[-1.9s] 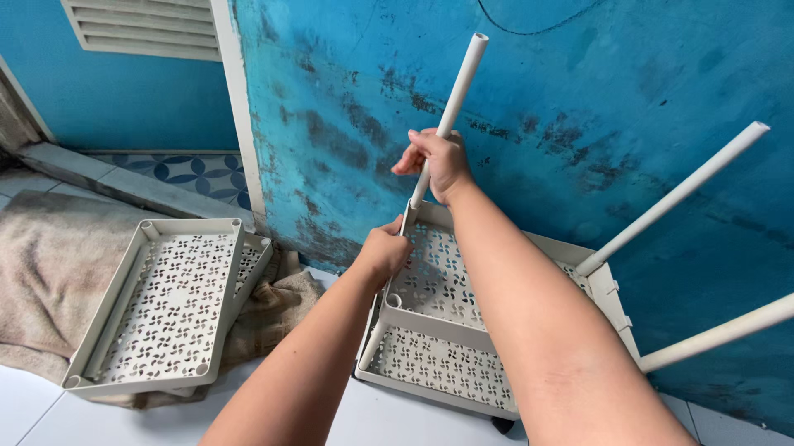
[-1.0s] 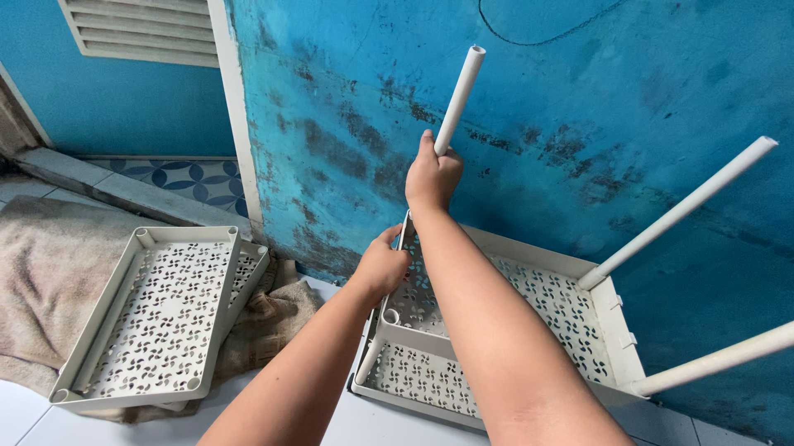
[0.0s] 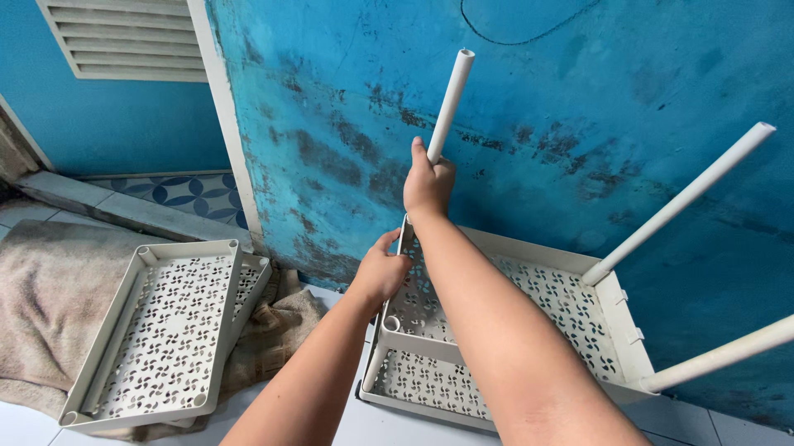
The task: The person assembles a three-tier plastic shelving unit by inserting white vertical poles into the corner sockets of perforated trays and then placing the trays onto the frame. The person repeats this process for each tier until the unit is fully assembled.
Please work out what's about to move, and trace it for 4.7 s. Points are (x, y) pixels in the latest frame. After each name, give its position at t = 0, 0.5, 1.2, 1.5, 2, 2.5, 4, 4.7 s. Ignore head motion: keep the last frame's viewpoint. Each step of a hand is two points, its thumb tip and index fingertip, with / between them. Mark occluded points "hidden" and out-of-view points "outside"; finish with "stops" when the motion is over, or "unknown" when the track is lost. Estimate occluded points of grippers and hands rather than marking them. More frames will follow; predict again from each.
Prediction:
white plastic pole: (117, 341) (117, 341) (117, 341) (117, 341) (117, 341) (110, 332) (242, 280) (539, 200)
white wheeled shelving frame: (478, 341) (497, 333) (508, 319) stops
left hand: (407, 263)/(401, 230) (412, 258)/(408, 228) (374, 234)/(374, 232) (217, 263)/(215, 259) (127, 341)/(117, 334) (128, 369)/(120, 361) (223, 345)/(235, 348) (349, 327)/(354, 312)
right hand: (418, 136)/(413, 168) (411, 156)/(412, 174) (354, 226)/(369, 209) (234, 257)/(246, 250) (184, 355)/(192, 347) (193, 366)/(201, 359) (250, 272)/(243, 269) (472, 206)/(483, 212)

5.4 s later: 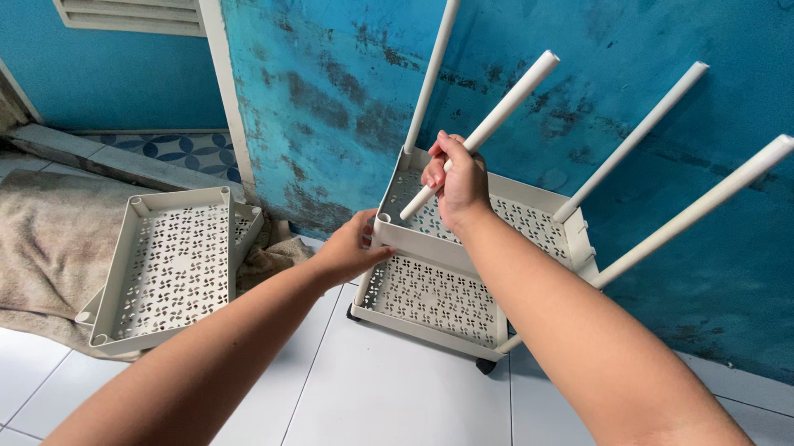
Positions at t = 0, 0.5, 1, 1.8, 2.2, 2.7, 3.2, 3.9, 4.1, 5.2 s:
white plastic pole: (478, 136) (455, 122) (417, 121) (406, 125) (417, 130) (414, 134) (404, 141) (410, 142) (408, 144) (410, 161)
white wheeled shelving frame: (469, 258) (473, 258) (476, 258) (472, 261) (475, 263) (482, 258) (479, 261) (490, 254) (490, 255) (463, 252)
left hand: (393, 252)/(380, 213) (413, 240)/(382, 208) (409, 242)/(384, 206) (407, 244)/(384, 210) (410, 248)/(389, 214) (407, 242)/(399, 225) (405, 243)/(392, 209) (404, 240)/(396, 212) (402, 241)/(394, 210) (225, 252)/(221, 234)
right hand: (444, 133)/(439, 154) (420, 125)/(431, 152) (386, 151)/(404, 170) (380, 166)/(394, 176) (386, 172)/(399, 182) (383, 162)/(393, 179) (371, 172)/(381, 187) (381, 146)/(384, 183) (381, 150)/(382, 182) (288, 257)/(289, 246)

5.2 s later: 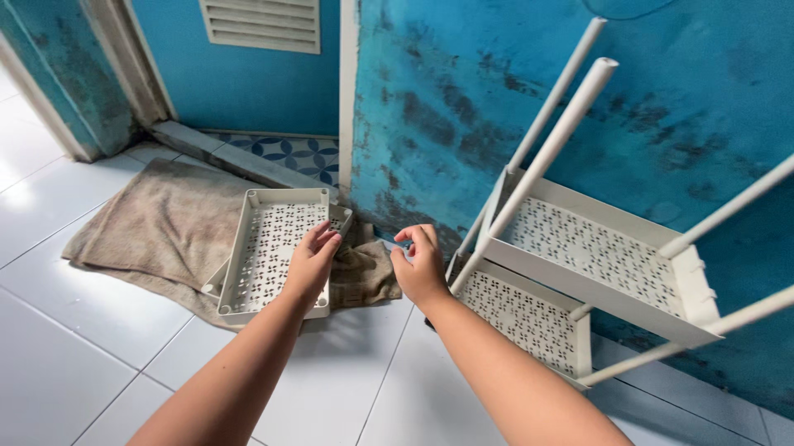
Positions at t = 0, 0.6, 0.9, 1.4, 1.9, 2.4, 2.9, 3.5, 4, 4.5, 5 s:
white perforated tray: (278, 250) (278, 250) (282, 246) (280, 250) (286, 227) (281, 204) (338, 24) outside outside outside outside
left hand: (336, 239)/(330, 223) (236, 296)/(209, 285) (253, 300)/(225, 312) (253, 307)/(241, 306) (219, 292)/(212, 276) (151, 232)/(141, 223) (128, 33)/outside outside outside outside outside
right hand: (395, 249)/(399, 240) (336, 283)/(346, 274) (331, 282)/(344, 275) (322, 287)/(329, 284) (344, 246)/(347, 244) (414, 187)/(401, 186) outside/(552, 42) outside outside outside outside

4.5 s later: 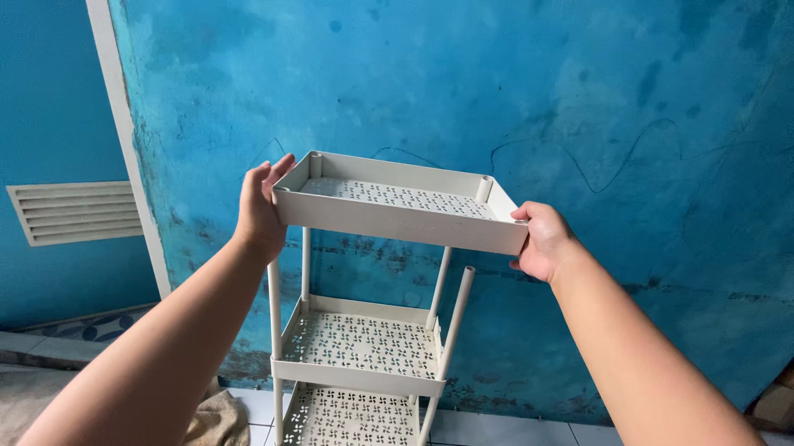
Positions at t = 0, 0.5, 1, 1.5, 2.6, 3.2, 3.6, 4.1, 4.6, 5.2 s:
white plastic pole: (275, 300) (275, 300) (275, 300) (275, 300) (278, 311) (271, 299) (273, 292) (245, 285) stops
white perforated tray: (397, 204) (390, 215) (387, 228) (383, 231) (383, 234) (384, 232) (383, 235) (369, 236) (302, 217) (292, 221)
white wheeled shelving frame: (362, 354) (362, 354) (362, 354) (362, 354) (366, 365) (368, 361) (366, 370) (355, 367) (329, 362) (313, 367)
left hand: (269, 164)/(295, 151) (286, 197)/(295, 178) (290, 209)/(296, 190) (278, 205)/(286, 198) (280, 220)/(285, 252) (277, 218)/(294, 245) (274, 222)/(285, 254) (250, 210)/(226, 218) (373, 226)/(353, 248) (342, 268)/(315, 258)
right hand: (515, 210)/(495, 216) (504, 223)/(485, 227) (494, 239)/(475, 233) (490, 242)/(468, 252) (495, 242)/(465, 259) (495, 241)/(457, 264) (493, 250)/(462, 266) (465, 256)/(438, 275) (419, 236)/(388, 260) (395, 238)/(378, 244)

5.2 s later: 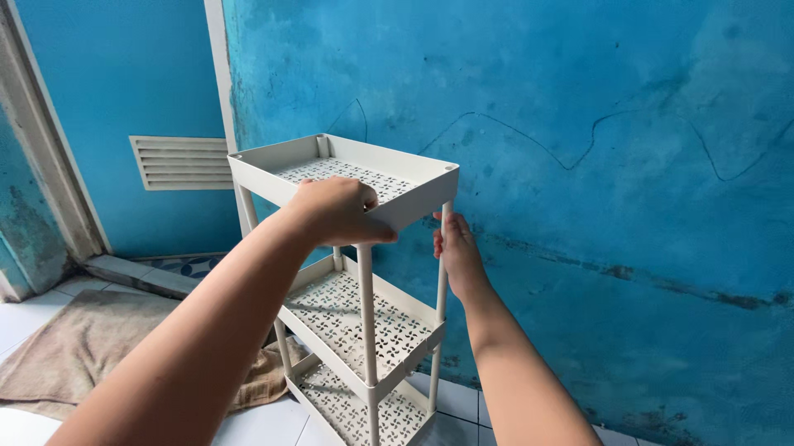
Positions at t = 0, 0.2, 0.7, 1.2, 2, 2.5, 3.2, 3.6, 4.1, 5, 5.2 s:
white plastic pole: (337, 258) (337, 258) (337, 258) (337, 258) (337, 258) (337, 258) (337, 258) (337, 258) (337, 258) (245, 233) (251, 236)
white perforated tray: (345, 183) (322, 178) (332, 178) (337, 183) (376, 201) (393, 193) (383, 200) (415, 213) (368, 208) stops
white wheeled shelving frame: (359, 330) (359, 331) (365, 332) (372, 336) (369, 330) (392, 327) (383, 331) (389, 342) stops
left hand: (388, 236)/(363, 222) (381, 212)/(387, 193) (398, 219)/(411, 196) (403, 225)/(417, 202) (387, 247)/(388, 207) (439, 244)/(420, 212) (273, 196)/(285, 191) (300, 242)/(313, 246) (317, 223)/(309, 207) (298, 160)/(335, 179) (311, 164)/(331, 193)
right hand: (451, 213)/(433, 217) (435, 206)/(419, 213) (460, 163)/(430, 214) (457, 171)/(440, 208) (501, 188)/(461, 211) (513, 211)/(503, 213) (449, 207)/(466, 185) (304, 173)/(329, 161) (305, 199)/(318, 168) (300, 180)/(317, 173) (300, 185)/(316, 170)

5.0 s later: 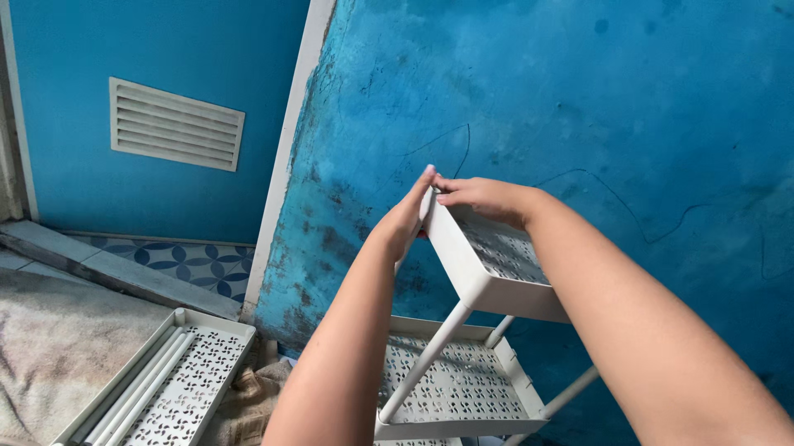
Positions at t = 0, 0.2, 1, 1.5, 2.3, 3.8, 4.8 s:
white plastic pole: (398, 263) (395, 268) hidden hidden (473, 285) hidden hidden
white perforated tray: (509, 254) (507, 251) (534, 259) (553, 257) (575, 256) (571, 273) hidden
white wheeled shelving frame: (447, 389) (447, 389) (447, 389) (443, 383) (447, 366) (457, 382) (457, 382)
left hand: (427, 173)/(447, 200) (438, 180)/(442, 216) (426, 186)/(378, 196) (455, 229)/(455, 242) (468, 202)/(474, 235) (240, 270)/(244, 267) (161, 437)/(158, 424)
right hand: (439, 200)/(433, 190) (443, 207)/(433, 187) (442, 199)/(452, 166) (674, 251)/(675, 247) (692, 302)/(659, 300) (332, 383)/(333, 369) outside/(202, 432)

